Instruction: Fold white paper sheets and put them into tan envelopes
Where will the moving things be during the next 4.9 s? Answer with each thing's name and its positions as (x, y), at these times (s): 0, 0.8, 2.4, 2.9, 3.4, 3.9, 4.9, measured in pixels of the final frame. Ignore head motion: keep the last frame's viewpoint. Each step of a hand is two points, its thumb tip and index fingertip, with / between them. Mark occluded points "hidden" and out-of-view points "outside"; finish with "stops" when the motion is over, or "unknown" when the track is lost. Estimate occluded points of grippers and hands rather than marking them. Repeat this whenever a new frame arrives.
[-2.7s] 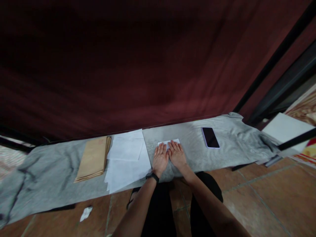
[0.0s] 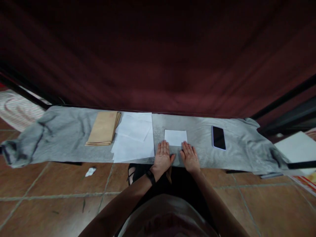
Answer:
tan envelope: (102, 127) (102, 127) (120, 139) (143, 149) (158, 163) (162, 167) (164, 176)
left hand: (174, 155)/(168, 144) (169, 143)/(167, 135) (133, 152)/(125, 155) (153, 162)/(146, 162) (159, 179)/(161, 155) (159, 175)/(167, 157) (162, 185)/(171, 167)
right hand: (182, 152)/(182, 144) (174, 143)/(173, 136) (164, 147)/(163, 141) (160, 155)/(156, 154) (170, 164)/(168, 165) (182, 165)/(180, 164) (185, 177)/(182, 171)

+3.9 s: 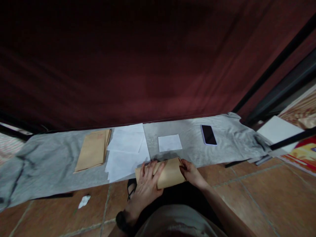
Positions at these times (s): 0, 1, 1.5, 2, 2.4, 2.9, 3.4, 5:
small folded white paper: (170, 143) (170, 143) (170, 143) (170, 143) (168, 142) (174, 138) (171, 150) hidden
tan envelope: (160, 174) (164, 184) (165, 186) (160, 181) (148, 165) (144, 166) (143, 166) (157, 167)
left hand: (158, 184)/(163, 163) (163, 194)/(169, 173) (165, 195)/(171, 176) (156, 188)/(161, 169) (148, 172)/(144, 156) (146, 172)/(141, 157) (145, 172)/(140, 157) (157, 175)/(155, 156)
right hand: (179, 168)/(177, 168) (184, 180)/(181, 175) (185, 190)/(176, 183) (180, 165)/(181, 167) (175, 141)/(178, 139) (182, 138)/(181, 139) (182, 147)/(182, 151) (171, 157)/(168, 161)

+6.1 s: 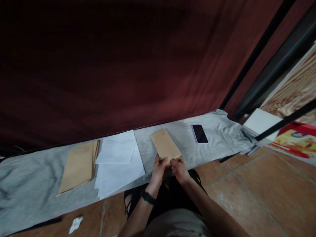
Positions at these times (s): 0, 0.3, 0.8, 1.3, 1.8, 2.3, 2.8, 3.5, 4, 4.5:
left hand: (168, 158)/(163, 152) (165, 158)/(160, 152) (166, 148)/(166, 139) (166, 142)/(167, 135) (166, 164)/(170, 158) (163, 167)/(167, 162) (161, 172)/(162, 163) (161, 170)/(161, 164) (162, 161)/(159, 154) (171, 158)/(168, 154)
right hand: (170, 160)/(173, 161) (178, 157)/(178, 151) (172, 163)/(168, 156) (172, 163)/(168, 156) (173, 162)/(169, 156) (168, 171)/(164, 162) (178, 167)/(173, 159) (171, 167)/(169, 157) (170, 165)/(170, 155) unknown

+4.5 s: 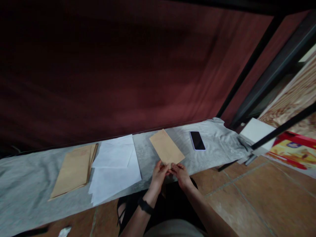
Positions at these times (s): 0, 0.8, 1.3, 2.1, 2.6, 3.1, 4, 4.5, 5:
tan envelope: (166, 147) (163, 150) (164, 150) (164, 150) (177, 142) (181, 143) stops
creased white paper sheet: (113, 155) (113, 155) (113, 155) (113, 155) (113, 155) (113, 155) (122, 155) (148, 166) (154, 171)
left hand: (169, 164)/(165, 160) (166, 161)/(166, 153) (165, 144)/(165, 138) (161, 176)/(163, 166) (165, 178)/(166, 167) (160, 178)/(163, 168) (117, 168)/(120, 166) (132, 175)/(135, 175) (140, 185)/(139, 176)

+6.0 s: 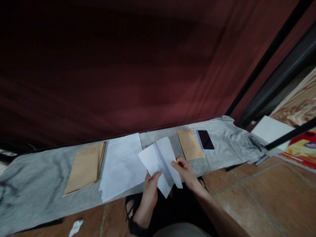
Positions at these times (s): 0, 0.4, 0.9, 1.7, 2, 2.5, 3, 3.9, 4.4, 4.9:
creased white paper sheet: (161, 165) (162, 155) (154, 149) (156, 165) (157, 165) (153, 169) (144, 148) (162, 156) stops
left hand: (160, 170)/(159, 166) (145, 165)/(143, 161) (137, 158)/(136, 155) (131, 171)/(141, 164) (131, 173)/(142, 164) (127, 180)/(137, 166) (144, 169)/(149, 159) (173, 177)/(173, 165) (162, 148)/(159, 141) (166, 145)/(164, 139)
right hand: (173, 163)/(177, 168) (188, 148)/(191, 150) (185, 143)/(187, 144) (178, 157)/(173, 155) (154, 175)/(153, 164) (174, 162)/(173, 153) (178, 162)/(178, 149) (183, 177)/(172, 168) (180, 178)/(172, 168) (179, 178)/(172, 168)

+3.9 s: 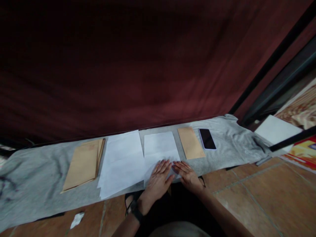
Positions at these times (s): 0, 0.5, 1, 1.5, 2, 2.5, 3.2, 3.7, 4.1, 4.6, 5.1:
left hand: (173, 177)/(173, 164) (162, 146)/(159, 139) (166, 143)/(164, 137) (163, 154)/(163, 146) (154, 184)/(160, 172) (152, 182)/(160, 172) (148, 179)/(150, 179) (147, 161)/(148, 164) (147, 153)/(148, 154) (148, 149)/(147, 150) (149, 148)/(148, 149)
right hand: (182, 177)/(172, 168) (180, 178)/(171, 167) (179, 177)/(171, 167) (180, 177)/(172, 167) (182, 175)/(173, 168) (174, 180)/(166, 174) (184, 173)/(182, 171) (180, 158)/(180, 161) (179, 153)/(180, 153) (178, 153)/(179, 148) (166, 158)/(165, 149)

